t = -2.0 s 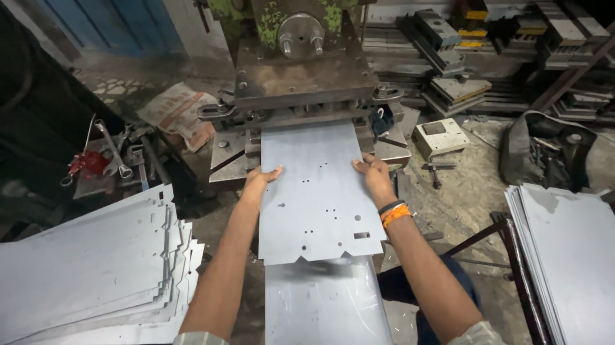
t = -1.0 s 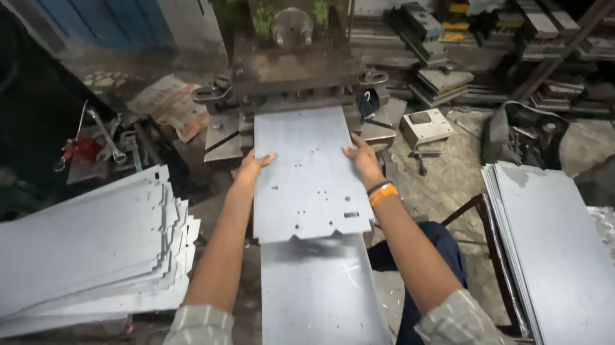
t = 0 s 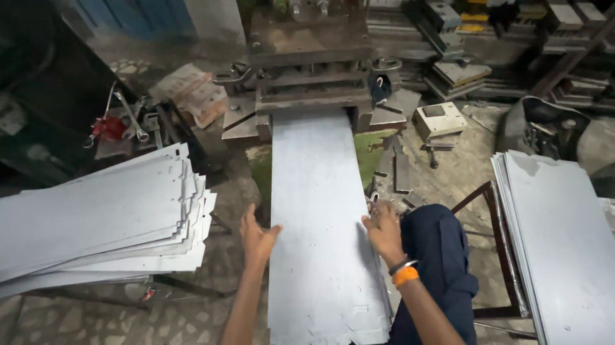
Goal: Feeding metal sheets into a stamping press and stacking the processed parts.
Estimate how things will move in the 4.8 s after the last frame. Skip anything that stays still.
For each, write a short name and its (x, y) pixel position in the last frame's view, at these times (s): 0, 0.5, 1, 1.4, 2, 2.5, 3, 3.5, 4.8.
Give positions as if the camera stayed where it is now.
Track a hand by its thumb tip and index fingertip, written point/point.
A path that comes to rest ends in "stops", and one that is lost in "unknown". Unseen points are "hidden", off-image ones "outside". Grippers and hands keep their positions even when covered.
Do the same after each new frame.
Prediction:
punched grey metal sheet: (86, 213) (86, 213) (86, 213) (60, 226) (112, 234) (218, 258) (322, 203) (321, 142) (320, 132)
left hand: (281, 224)/(252, 203) (271, 210)/(262, 205) (195, 201)/(194, 201) (158, 202)/(126, 201) (104, 288)/(131, 279) (169, 287)/(160, 277) (287, 225)/(284, 208) (286, 142)/(278, 133) (289, 124)/(283, 119)
right hand: (362, 216)/(375, 200) (319, 208)/(335, 180) (225, 223)/(238, 221) (229, 214)/(236, 204) (209, 234)/(208, 230) (348, 215)/(318, 234) (368, 205)/(362, 190) (355, 124)/(358, 117) (356, 111)/(358, 105)

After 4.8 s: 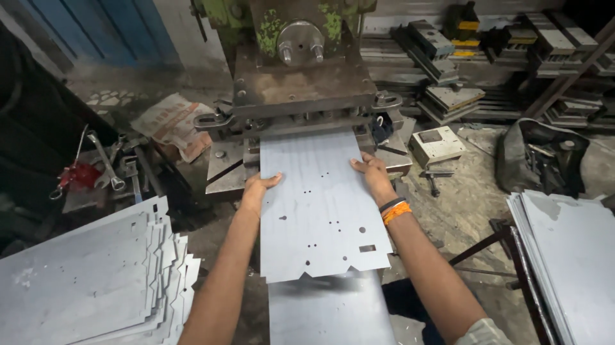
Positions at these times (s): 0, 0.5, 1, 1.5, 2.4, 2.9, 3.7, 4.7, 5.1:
punched grey metal sheet: (317, 190) (317, 191) (321, 236) (332, 325) (326, 317) stops
punched grey metal sheet: (62, 278) (62, 278) (62, 278) (62, 278) (12, 306) (83, 293) (222, 306) (309, 203) (313, 188)
left hand: (283, 179)/(276, 172) (284, 177)/(275, 172) (291, 232)/(276, 211) outside/(287, 316) (117, 266)/(88, 266) (157, 305)/(134, 303) outside (274, 199)/(264, 188) (276, 177)/(268, 171)
right hand: (354, 162)/(355, 154) (354, 164)/(357, 156) (353, 215)/(361, 195) (387, 326)/(387, 291) (195, 267)/(194, 260) (205, 270)/(216, 266) (288, 294)/(273, 282) (343, 184)/(347, 171) (347, 160)/(349, 155)

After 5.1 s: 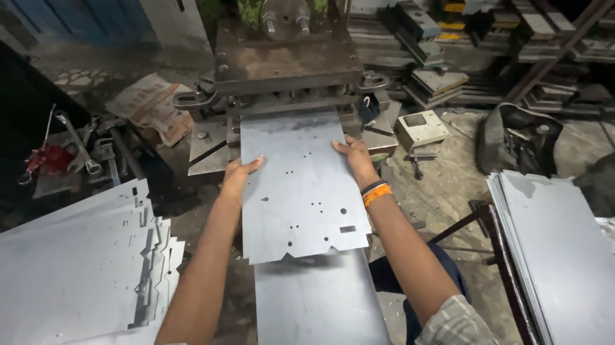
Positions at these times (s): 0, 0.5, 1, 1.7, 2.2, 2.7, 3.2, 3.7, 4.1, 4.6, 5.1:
punched grey metal sheet: (300, 172) (301, 173) (303, 173) (301, 171) (299, 171) (307, 223) (309, 275) (282, 253) stops
punched grey metal sheet: (58, 273) (58, 273) (58, 273) (58, 273) (58, 273) (58, 273) (58, 273) (58, 273) outside (45, 316) (134, 320)
left hand: (261, 162)/(254, 156) (265, 162)/(258, 157) (267, 162)/(261, 157) (266, 163)/(259, 159) (267, 163)/(259, 161) (281, 232)/(260, 216) (272, 316)/(266, 287) (190, 283)/(175, 274) (120, 272)/(91, 270) outside outside
right hand: (334, 144)/(336, 139) (335, 144)/(337, 138) (338, 145)/(340, 139) (331, 145)/(335, 138) (335, 146)/(340, 138) (337, 208)/(348, 187) (361, 288)/(361, 258) (312, 251)/(305, 233) (192, 266)/(192, 258) (177, 292)/(177, 291) (273, 258)/(252, 278)

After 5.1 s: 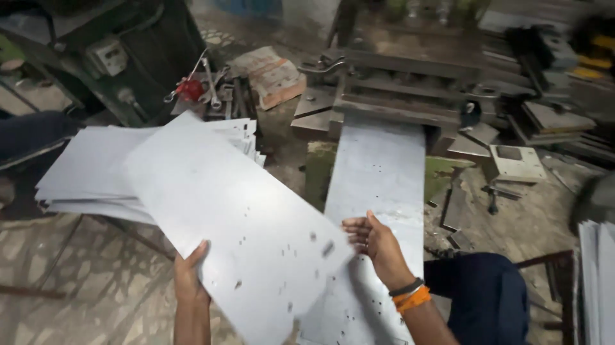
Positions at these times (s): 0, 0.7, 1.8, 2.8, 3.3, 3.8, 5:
punched grey metal sheet: (235, 225) (409, 216) (403, 152) (402, 151) (402, 149) (403, 150) (389, 206)
left hand: (204, 248)/(199, 233) (365, 229)/(364, 214) (371, 131)/(364, 123) (371, 131)/(363, 124) (374, 130)/(363, 122) (374, 131)/(364, 125) (345, 217)/(333, 196)
right hand: (372, 212)/(346, 224) (458, 233)/(451, 244) (444, 137)/(446, 131) (443, 139)/(445, 134) (440, 139)/(444, 133) (441, 139)/(446, 133) (435, 237)/(445, 224)

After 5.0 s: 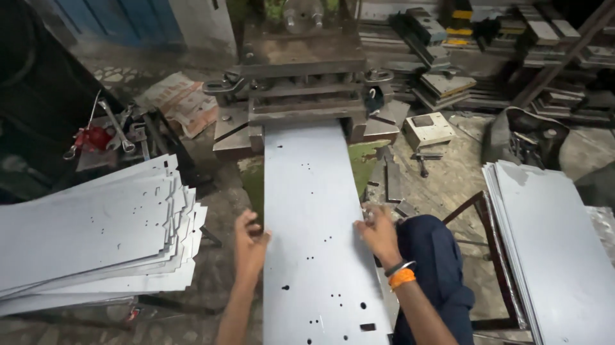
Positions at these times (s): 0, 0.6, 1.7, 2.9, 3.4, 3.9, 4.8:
punched grey metal sheet: (77, 230) (39, 242) (170, 272) (306, 163) (310, 147) stops
left hand: (269, 231)/(253, 215) (120, 221)/(92, 218) (121, 311)/(123, 300) (276, 151)/(264, 142) (277, 132)/(269, 124) stops
right hand: (355, 224)/(362, 209) (205, 233)/(203, 223) (305, 224)/(282, 239) (344, 139)/(346, 131) (341, 119)/(344, 114) stops

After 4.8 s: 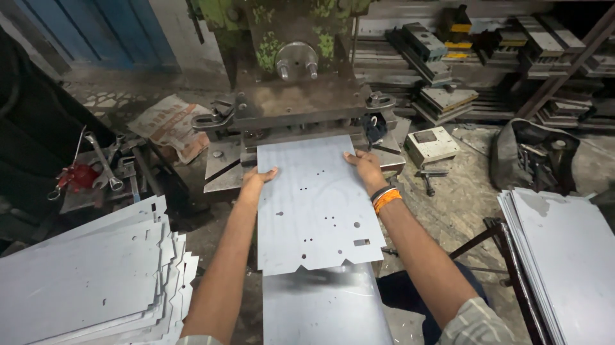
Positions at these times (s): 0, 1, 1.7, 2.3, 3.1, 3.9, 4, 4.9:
punched grey metal sheet: (313, 187) (324, 292) (304, 271) stops
punched grey metal sheet: (69, 278) (69, 278) (69, 278) (21, 311) (131, 329) (315, 263) (327, 251) (316, 188)
left hand: (280, 172)/(270, 166) (287, 342)/(281, 314) (218, 283)/(207, 275) (162, 284)/(130, 278) outside (283, 306)/(275, 281) (293, 286)/(293, 271) (278, 170)/(272, 174)
right hand: (343, 155)/(346, 154) (378, 314)/(371, 286) (332, 258)/(329, 242) (206, 281)/(208, 274) outside (369, 267)/(361, 248) (379, 255)/(371, 236) (355, 161)/(357, 155)

